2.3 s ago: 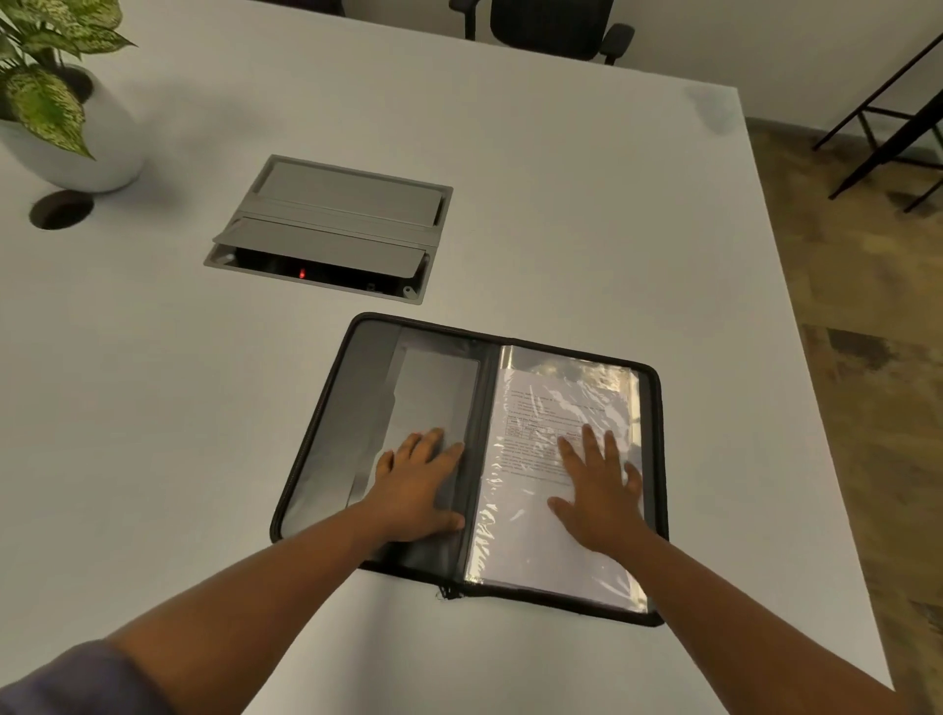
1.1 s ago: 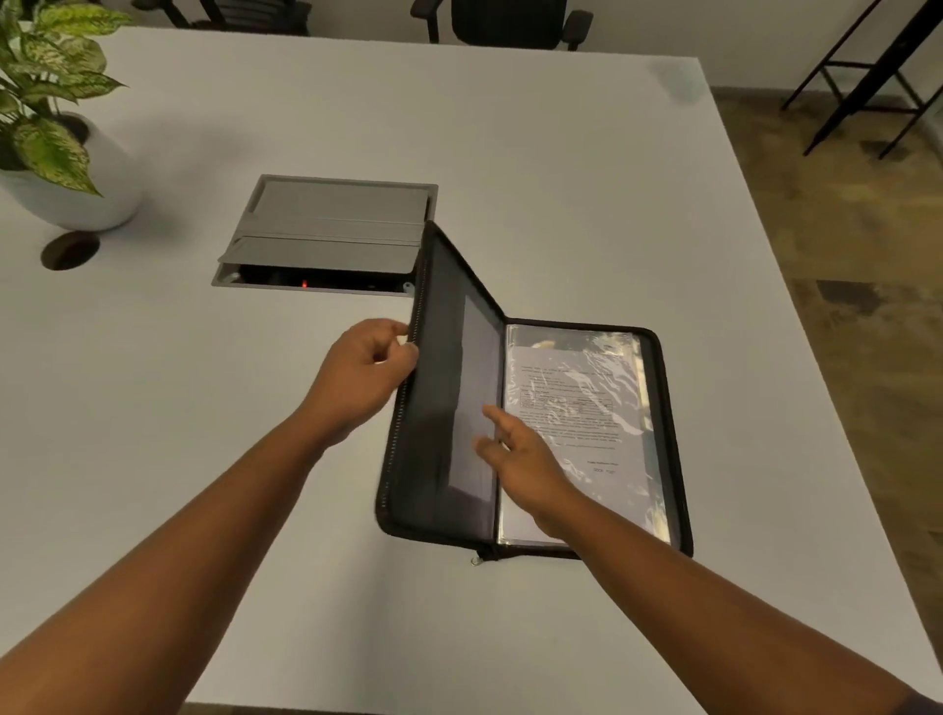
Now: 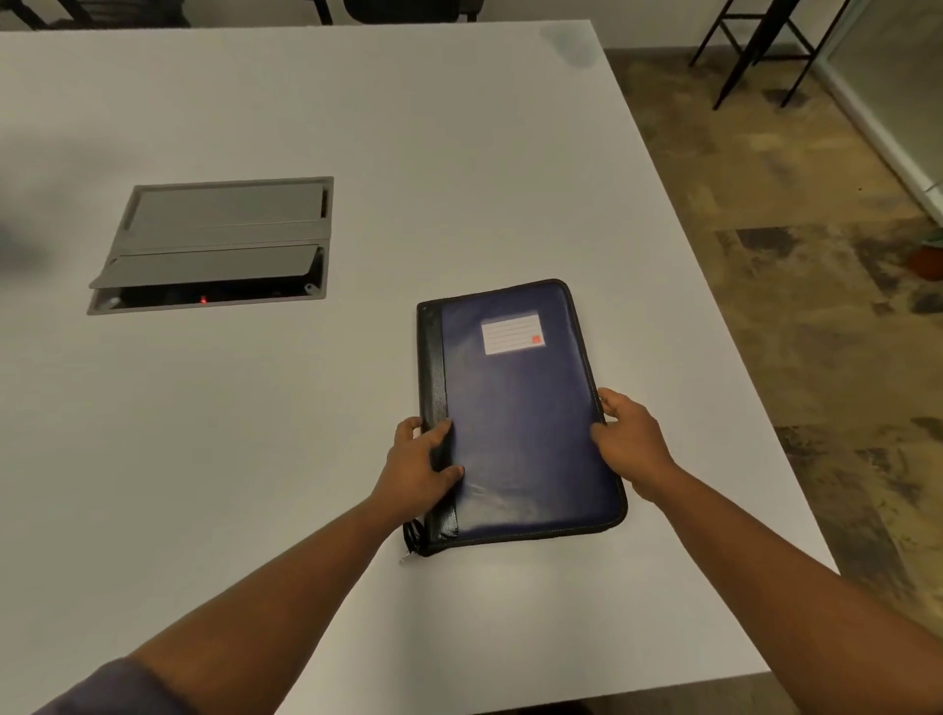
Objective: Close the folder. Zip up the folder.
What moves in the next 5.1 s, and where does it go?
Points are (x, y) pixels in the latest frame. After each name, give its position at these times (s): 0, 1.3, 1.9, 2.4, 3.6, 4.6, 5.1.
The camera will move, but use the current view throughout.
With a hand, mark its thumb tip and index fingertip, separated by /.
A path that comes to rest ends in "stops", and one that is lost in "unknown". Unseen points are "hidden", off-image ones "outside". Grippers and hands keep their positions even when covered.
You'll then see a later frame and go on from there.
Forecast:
navy blue zip folder: (516, 417) (462, 399) (459, 401) (457, 402) (468, 401) stops
left hand: (461, 470)/(442, 422) (341, 520)/(372, 500) (366, 548)/(367, 552) (357, 531)/(357, 534) (417, 509)/(404, 476) (532, 515)/(564, 452) (533, 514)/(564, 455)
right hand: (594, 427)/(591, 395) (445, 515)/(445, 519) (368, 553)/(382, 572) (398, 533)/(403, 552) (569, 511)/(576, 523) (578, 492)/(590, 508) (571, 425)/(582, 437)

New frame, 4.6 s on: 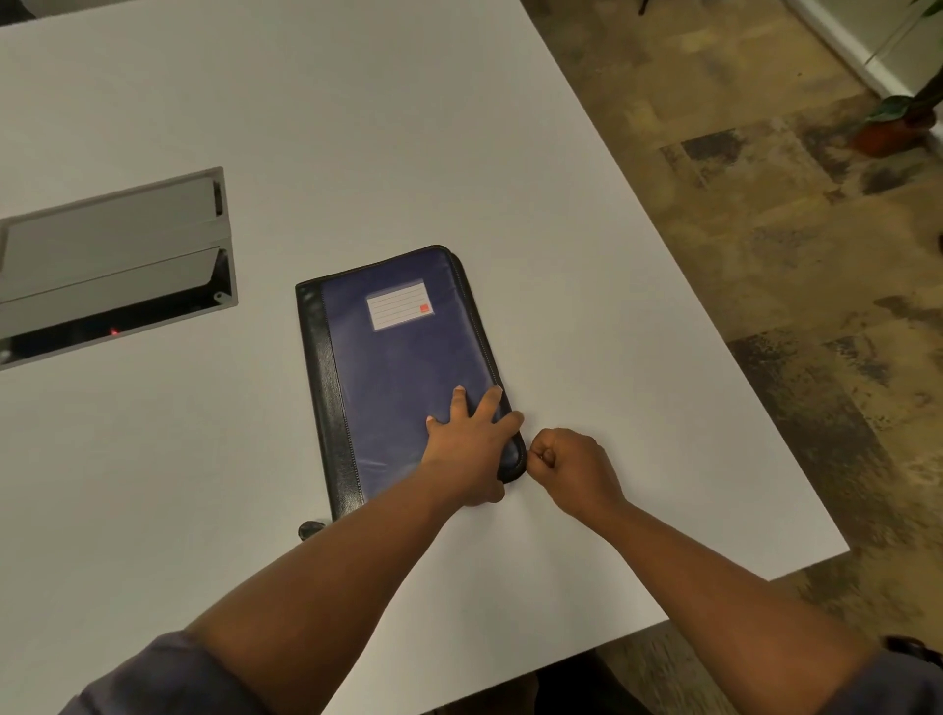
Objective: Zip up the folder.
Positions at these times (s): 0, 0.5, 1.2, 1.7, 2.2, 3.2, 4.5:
left hand: (493, 489)/(515, 417) (493, 488)/(516, 420) (503, 331)/(427, 293) (496, 336)/(427, 295) (496, 338)/(426, 295) (461, 261)/(406, 250) (445, 248)/(427, 244)
right hand: (535, 455)/(548, 470) (518, 387)/(531, 398) (508, 385)/(512, 392) (504, 356)/(507, 361) (480, 299)/(482, 304) (471, 280)/(475, 282) (453, 242)/(444, 238)

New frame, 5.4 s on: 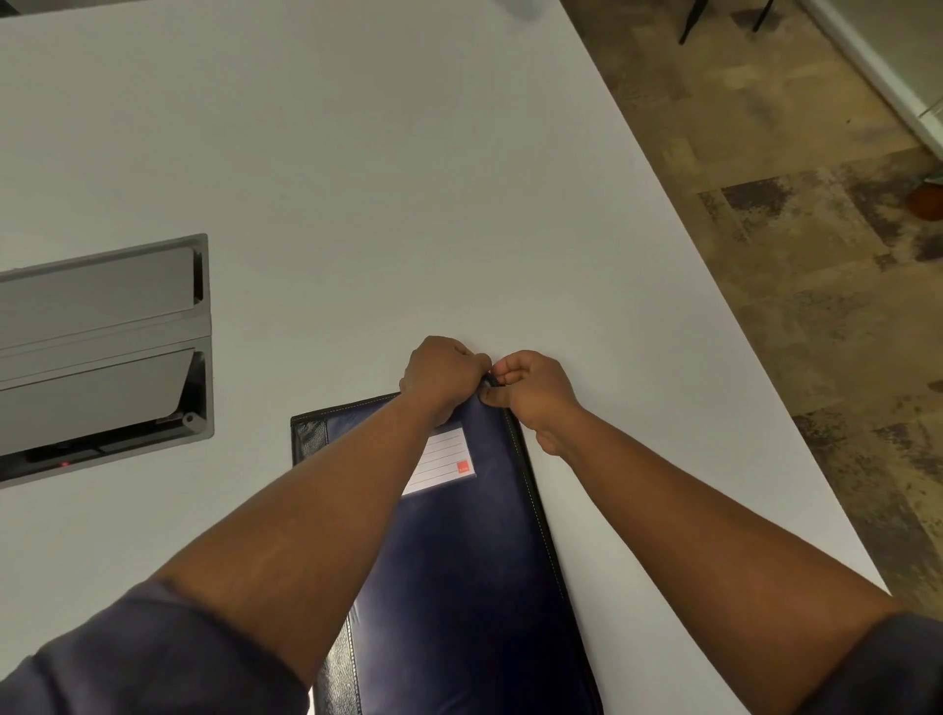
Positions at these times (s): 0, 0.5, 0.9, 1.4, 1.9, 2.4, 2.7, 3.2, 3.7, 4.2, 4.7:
left hand: (484, 365)/(481, 377) (475, 366)/(467, 373) (466, 365)/(458, 369) (480, 369)/(473, 377) (478, 363)/(475, 379) (466, 399)/(465, 391) (466, 398)/(464, 389) (465, 399)/(463, 389) (465, 399)/(463, 388) (471, 395)/(468, 387) (474, 379)/(459, 377)
right hand: (477, 395)/(490, 373) (477, 393)/(489, 376) (481, 395)/(489, 376) (482, 394)/(488, 377) (494, 383)/(491, 380) (477, 372)/(489, 376) (472, 380)/(484, 379) (496, 379)/(499, 382) (510, 390)/(510, 391) (483, 373)/(491, 365) (479, 382)/(477, 379)

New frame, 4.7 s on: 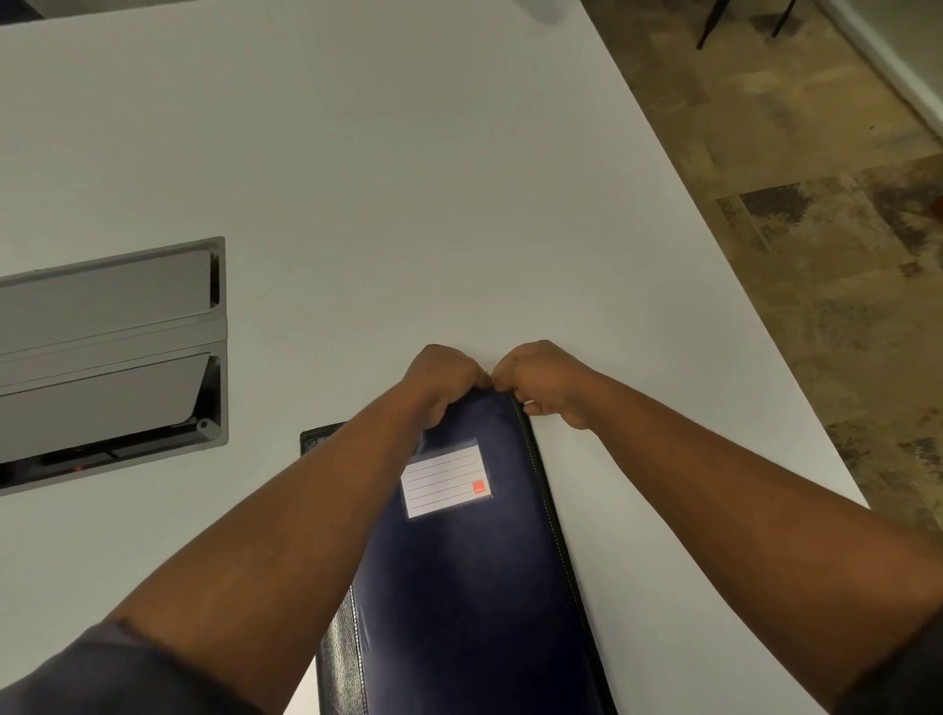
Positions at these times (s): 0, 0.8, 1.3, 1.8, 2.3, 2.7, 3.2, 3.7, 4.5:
left hand: (494, 388)/(478, 386) (470, 385)/(455, 389) (440, 390)/(427, 392) (385, 400)/(378, 402) (365, 404)/(355, 410) (356, 403)/(355, 401) (356, 417)/(350, 426) (354, 414)/(356, 420) (346, 431)/(326, 408)
right hand: (499, 392)/(497, 389) (496, 411)/(495, 390) (511, 410)/(510, 390) (512, 405)/(513, 387) (511, 402)/(513, 384) (509, 399)/(513, 379) (509, 399)/(511, 379) (509, 399)/(512, 379) (513, 400)/(520, 378)

